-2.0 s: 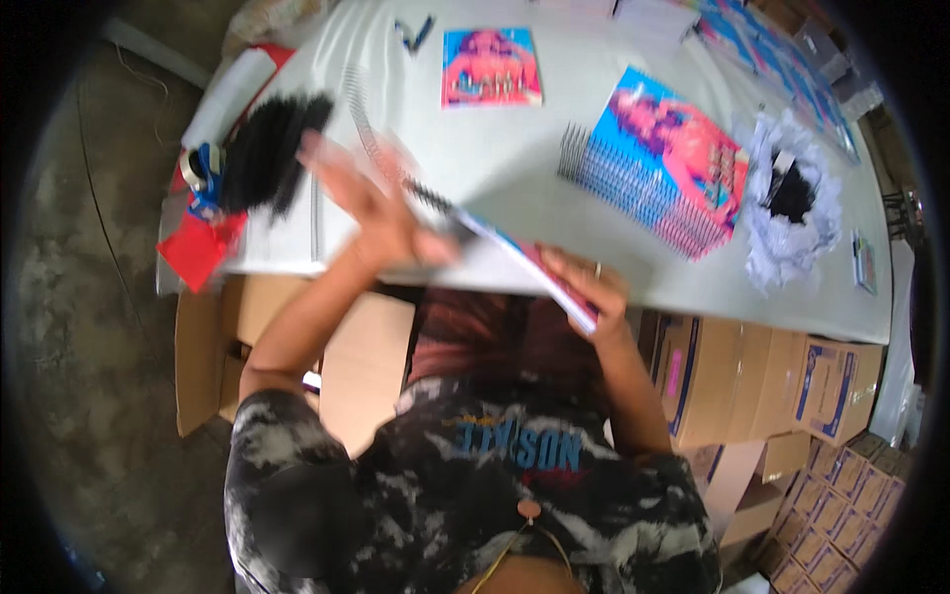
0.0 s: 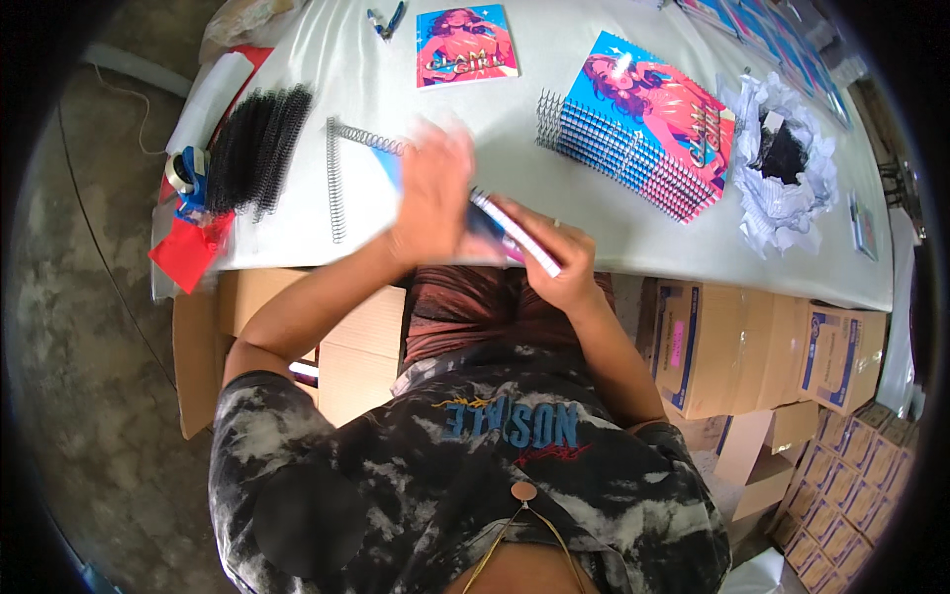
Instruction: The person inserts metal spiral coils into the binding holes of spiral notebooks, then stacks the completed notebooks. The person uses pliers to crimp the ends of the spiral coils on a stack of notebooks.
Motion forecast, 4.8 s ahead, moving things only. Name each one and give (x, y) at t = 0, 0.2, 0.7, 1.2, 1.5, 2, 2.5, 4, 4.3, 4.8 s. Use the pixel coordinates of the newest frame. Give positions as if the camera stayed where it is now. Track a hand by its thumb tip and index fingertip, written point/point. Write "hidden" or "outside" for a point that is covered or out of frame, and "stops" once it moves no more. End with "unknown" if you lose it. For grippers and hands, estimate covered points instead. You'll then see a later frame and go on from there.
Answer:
pink and blue Glam Girl notebook: (482, 220) (472, 199) (478, 189) (458, 208) (449, 211) (410, 188) (473, 291) (659, 105) stops
black metal spiral coil: (398, 148) (423, 138) (444, 136) (416, 169) (426, 186) (412, 171) (499, 216) (681, 72) stops
left hand: (494, 266)/(466, 156) (432, 168)/(390, 124) (254, 115)/(238, 109) (491, 320)/(491, 221) (490, 322)/(496, 236) (517, 311)/(497, 209) (393, 204)/(403, 206) (569, 73)/(563, 89) (519, 53)/(513, 57) (473, 31)/(448, 6)
right hand: (522, 233)/(505, 200) (538, 229)/(524, 197) (541, 225)/(536, 194) (508, 233)/(493, 200) (492, 232)/(482, 194) (467, 254)/(462, 213) (447, 210)/(452, 200) (717, 177)/(723, 165) (715, 196)/(723, 178) (714, 207)/(750, 213)

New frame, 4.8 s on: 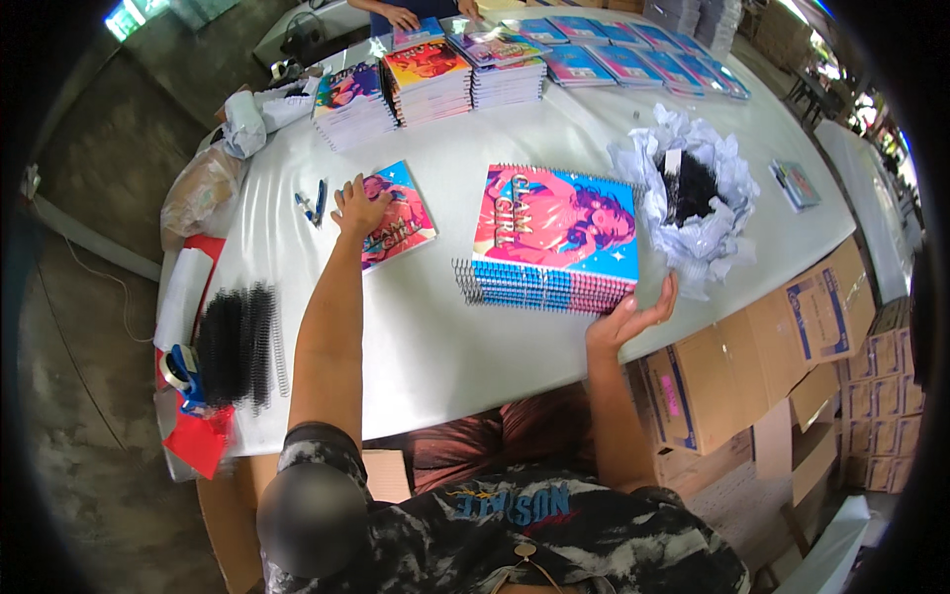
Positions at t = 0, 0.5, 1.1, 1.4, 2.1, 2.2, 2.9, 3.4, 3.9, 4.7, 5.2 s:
pink and blue Glam Girl notebook: (389, 215) (403, 248) (406, 275) (434, 361) (438, 364) (450, 357) (448, 359) (444, 354) (439, 368) (435, 373) (420, 408)
black metal spiral coil: (279, 347) (279, 347) (279, 347) (279, 347) (279, 347) (279, 347) (308, 326) (328, 376) (309, 401) (333, 368) (286, 409)
left hand: (386, 196)/(359, 176) (384, 224)/(366, 203) (382, 240)/(378, 218) (400, 338)/(386, 302) (395, 374)/(378, 351) (402, 377)/(387, 352) (313, 334)/(300, 333) (328, 366)/(348, 371) (326, 348)/(336, 359) (343, 372)/(339, 354) (381, 422)/(285, 370)
right hand: (631, 297)/(668, 280) (488, 401)/(485, 387) (469, 405)/(463, 383) (429, 440)/(407, 423) (488, 369)/(490, 355) (488, 373)/(491, 359) (497, 361)/(487, 339) (495, 353)/(487, 329) (490, 367)/(477, 349) (485, 374)/(467, 358) (462, 409)/(448, 392)

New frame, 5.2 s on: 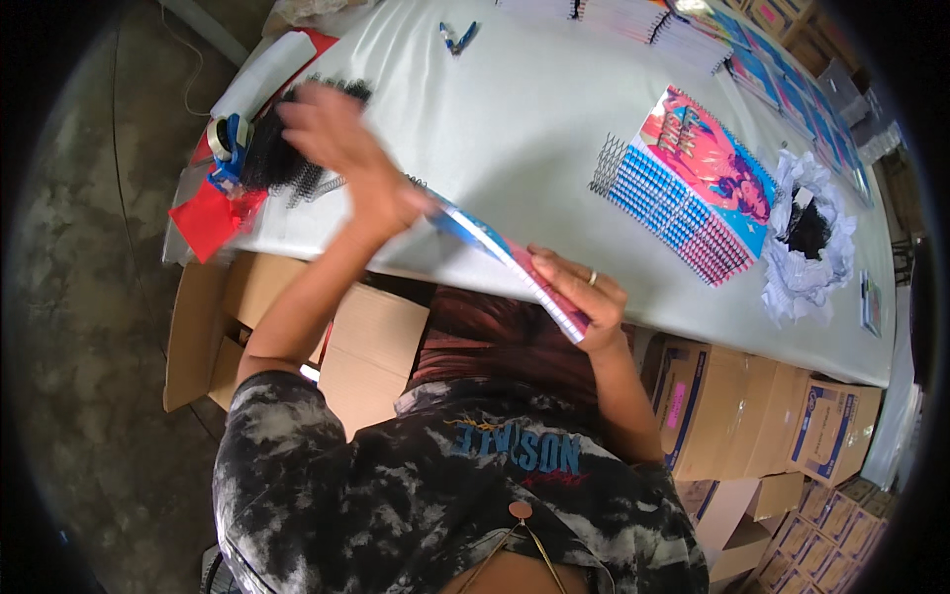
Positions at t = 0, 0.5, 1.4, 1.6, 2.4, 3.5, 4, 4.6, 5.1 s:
pink and blue Glam Girl notebook: (508, 255) (516, 267) (518, 257) (509, 250) (487, 255) (471, 226) (509, 205) (525, 277) (516, 302)
black metal spiral coil: (356, 178) (383, 172) (442, 175) (426, 160) (444, 215) (474, 203) (522, 178) (546, 221) (548, 231)
left hand: (456, 249)/(381, 135) (483, 321)/(448, 226) (521, 223)/(462, 144) (509, 300)/(492, 192) (508, 328)/(491, 206) (515, 370)/(542, 282) (527, 339)/(499, 220) (485, 200)/(490, 191) (486, 214)/(490, 199)
right hand: (550, 281)/(550, 252) (543, 296)/(544, 268) (551, 272)/(543, 243) (553, 277)/(546, 250) (517, 280)/(508, 250) (503, 287)/(518, 234) (466, 323)/(508, 210) (505, 217)/(514, 202) (500, 221)/(508, 203)

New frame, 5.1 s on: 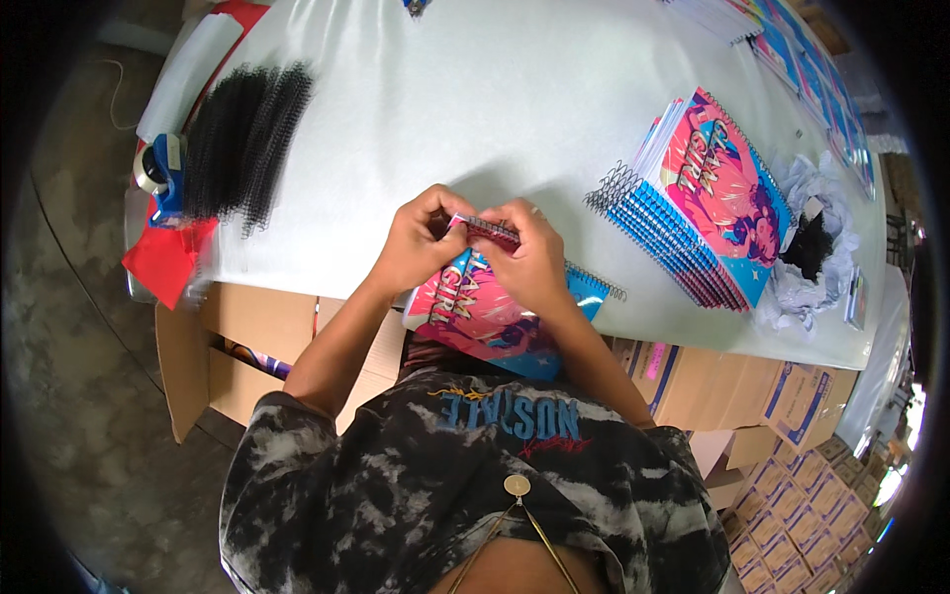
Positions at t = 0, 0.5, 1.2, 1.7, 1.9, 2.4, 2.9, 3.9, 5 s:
pink and blue Glam Girl notebook: (497, 307) (460, 277) (709, 171) (698, 166) (700, 169) (710, 196) (659, 235) (663, 242) (663, 242)
black metal spiral coil: (531, 249) (544, 257) (757, 155) (754, 154) (733, 131) (735, 148) (687, 174) (698, 157) hidden
stack of spiral-bound notebooks: (695, 212) (695, 212) (695, 212) (695, 212) (695, 212) (689, 222) (626, 247) (632, 252) (632, 252)
blue-handled pliers: (416, 6) (416, 6) (416, 6) (416, 6) (416, 6) (416, 6) (416, 6) (445, 224) (469, 301)
left hand: (461, 231)/(465, 216) (381, 183)/(430, 170) (670, 147)/(663, 120) (640, 107)/(624, 128) (613, 55)/(607, 77) (687, 144)/(675, 147) (464, 31)/outside (436, 227)/(425, 200) (455, 263)/(502, 279)
right hand: (478, 240)/(486, 220) (517, 230)/(524, 204) (749, 281)/(770, 289) (747, 277)/(758, 260) (781, 269)/(737, 233) (767, 252)/(741, 223) (728, 292)/(721, 265) (729, 288)/(738, 281) (426, 468)/(423, 433)

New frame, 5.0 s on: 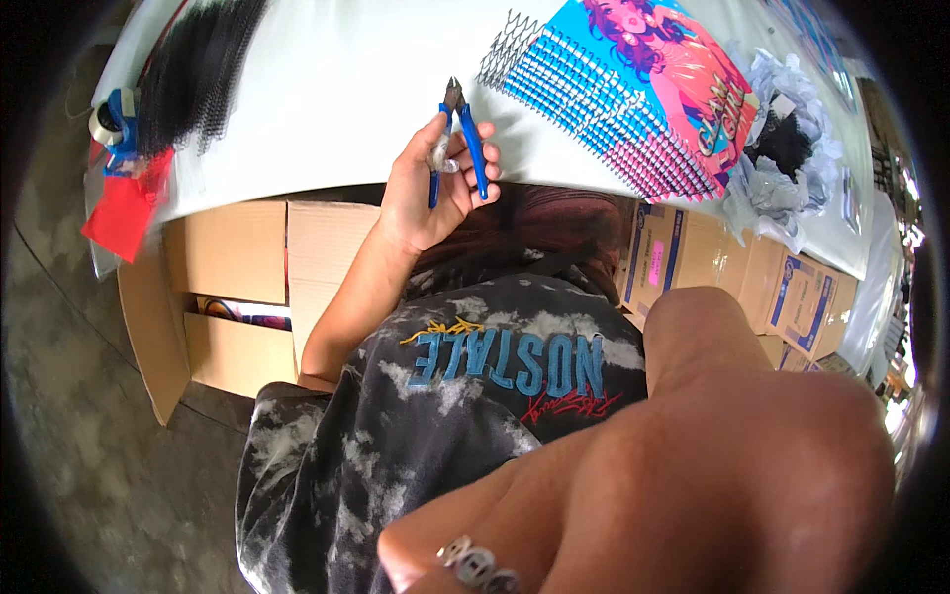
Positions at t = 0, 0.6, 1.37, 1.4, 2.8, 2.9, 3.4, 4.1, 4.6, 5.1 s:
blue-handled pliers: (457, 137) (490, 159) (497, 149) (499, 154) (502, 131) (500, 125) (503, 127) (527, 113) (494, 142) (498, 150)
bunch of black coil offcuts: hidden hidden hidden hidden hidden hidden (492, 69) (490, 44) (491, 53) (492, 62)
left hand: (436, 117)/(491, 129) (484, 127)/(540, 144) (500, 122)/(545, 154) (501, 122)/(549, 154) (502, 105)/(548, 138) (500, 109)/(542, 144) (495, 105)/(539, 149) (509, 93)/(558, 136) (480, 102)/(548, 145) (478, 108)/(541, 150)
right hand: (429, 305)/(420, 254) (505, 76)/(498, 59) (492, 71)/(498, 60) (492, 72)/(499, 63) (503, 62)/(497, 61) (503, 62)/(497, 62) (497, 62)/(487, 60) (502, 51)/(500, 48) (469, 54)/(476, 40) (465, 51)/(471, 36)

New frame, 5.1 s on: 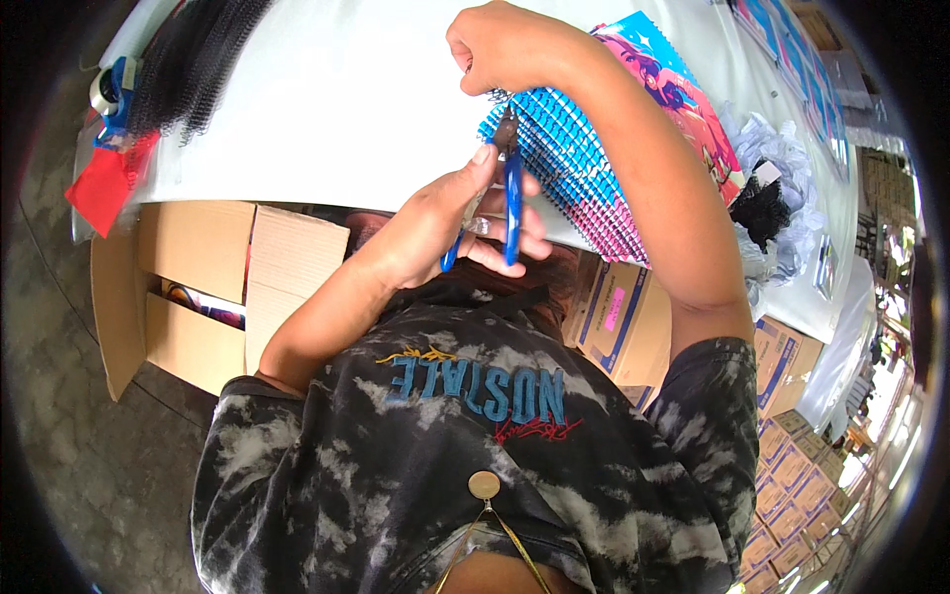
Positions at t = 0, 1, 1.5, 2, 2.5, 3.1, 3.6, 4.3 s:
blue-handled pliers: (500, 184) (502, 156) (502, 143) (440, 179) (467, 183) (502, 154) (494, 152) (492, 174)
bunch of black coil offcuts: (499, 97) (479, 84) (468, 69) hidden hidden hidden hidden hidden
left hand: (480, 140)/(529, 189) (483, 116)/(533, 172) (477, 97)/(529, 157) (420, 143)/(478, 176) (444, 148)/(506, 183) (502, 119)/(524, 173) (509, 158)/(482, 160) (484, 134)/(520, 179)
right hand: (476, 81)/(485, 68) (459, 73)/(468, 55) (446, 54)/(460, 42) unknown

